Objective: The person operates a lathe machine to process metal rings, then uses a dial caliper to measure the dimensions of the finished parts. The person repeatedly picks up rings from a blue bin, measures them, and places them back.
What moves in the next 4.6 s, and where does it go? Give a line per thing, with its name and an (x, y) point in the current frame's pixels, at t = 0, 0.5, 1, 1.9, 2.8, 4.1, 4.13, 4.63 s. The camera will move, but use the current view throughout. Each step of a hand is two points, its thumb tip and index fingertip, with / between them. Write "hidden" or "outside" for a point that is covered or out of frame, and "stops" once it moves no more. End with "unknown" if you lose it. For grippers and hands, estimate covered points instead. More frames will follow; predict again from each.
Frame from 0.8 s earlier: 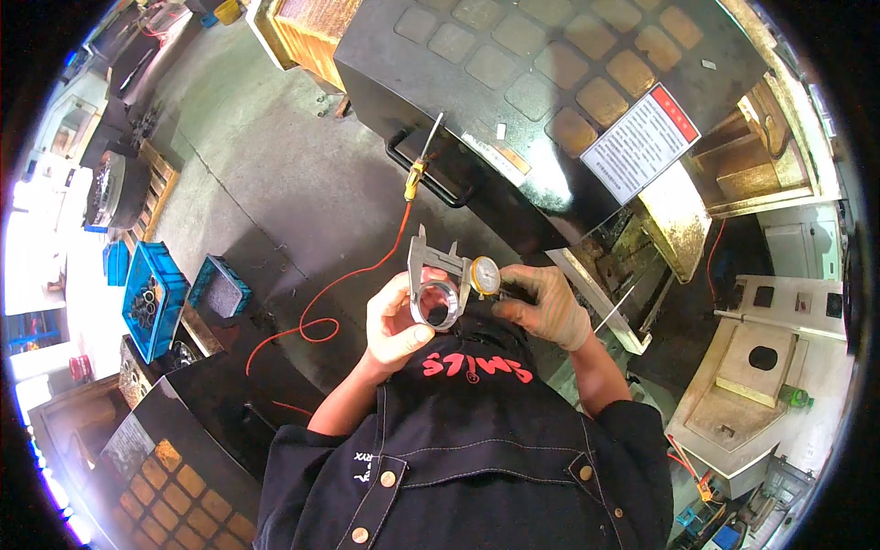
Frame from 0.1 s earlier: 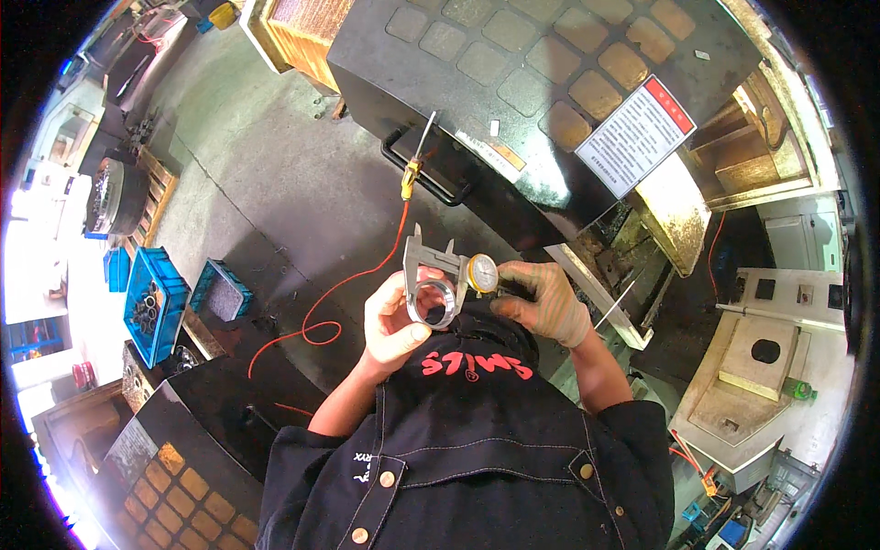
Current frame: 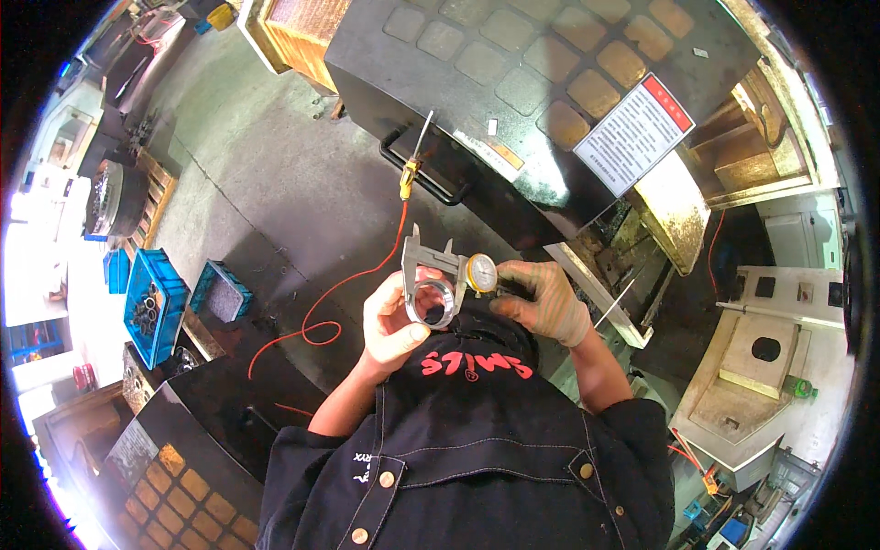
silver metal ring: (432, 302) (413, 298) (391, 298) (381, 288) (391, 284) stops
dial caliper: (469, 269) (456, 263) (438, 259) (427, 247) (434, 243) stops
left hand: (422, 338)/(426, 272) (400, 327)/(411, 265) (366, 326)/(394, 265) (352, 313)/(387, 261) (362, 312)/(399, 265) (367, 315)/(401, 255) stops
right hand: (495, 308)/(491, 282) (491, 308)/(492, 274) (482, 298)/(493, 270) (480, 280)/(496, 264) (485, 276)/(500, 260) (485, 278)/(500, 253) stops

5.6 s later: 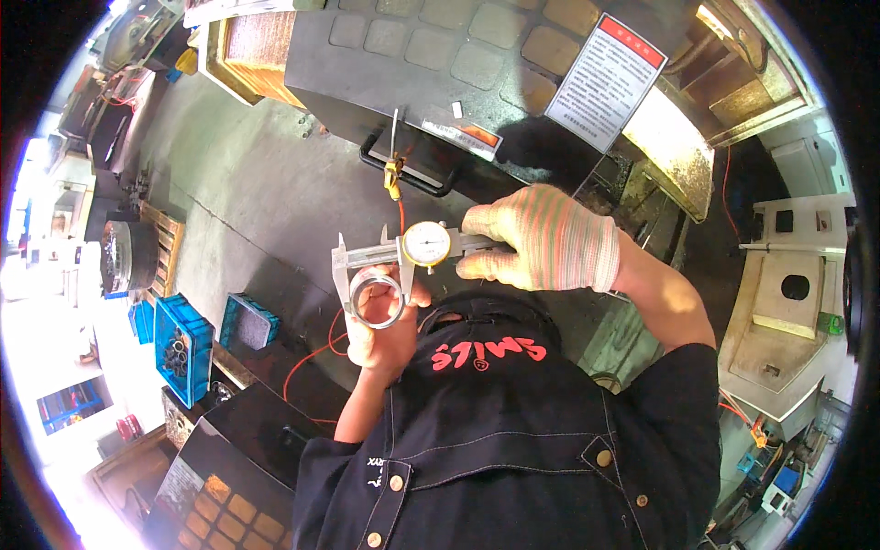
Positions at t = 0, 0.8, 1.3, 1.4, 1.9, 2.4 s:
silver metal ring: (377, 301) (379, 322) (363, 295) (360, 293) (364, 271) (367, 245)
dial caliper: (414, 246) (414, 267) (392, 240) (389, 238) (400, 224) (408, 208)
left hand: (358, 338)/(381, 272) (367, 322)/(380, 301) (346, 328)/(368, 267) (344, 328)/(365, 264) (338, 295)/(372, 244) (331, 264)/(378, 225)
right hand: (467, 272)/(488, 242) (480, 291)/(490, 253) (448, 260)/(480, 231) (444, 254)/(479, 225) (441, 232)/(475, 215) (441, 212)/(481, 211)

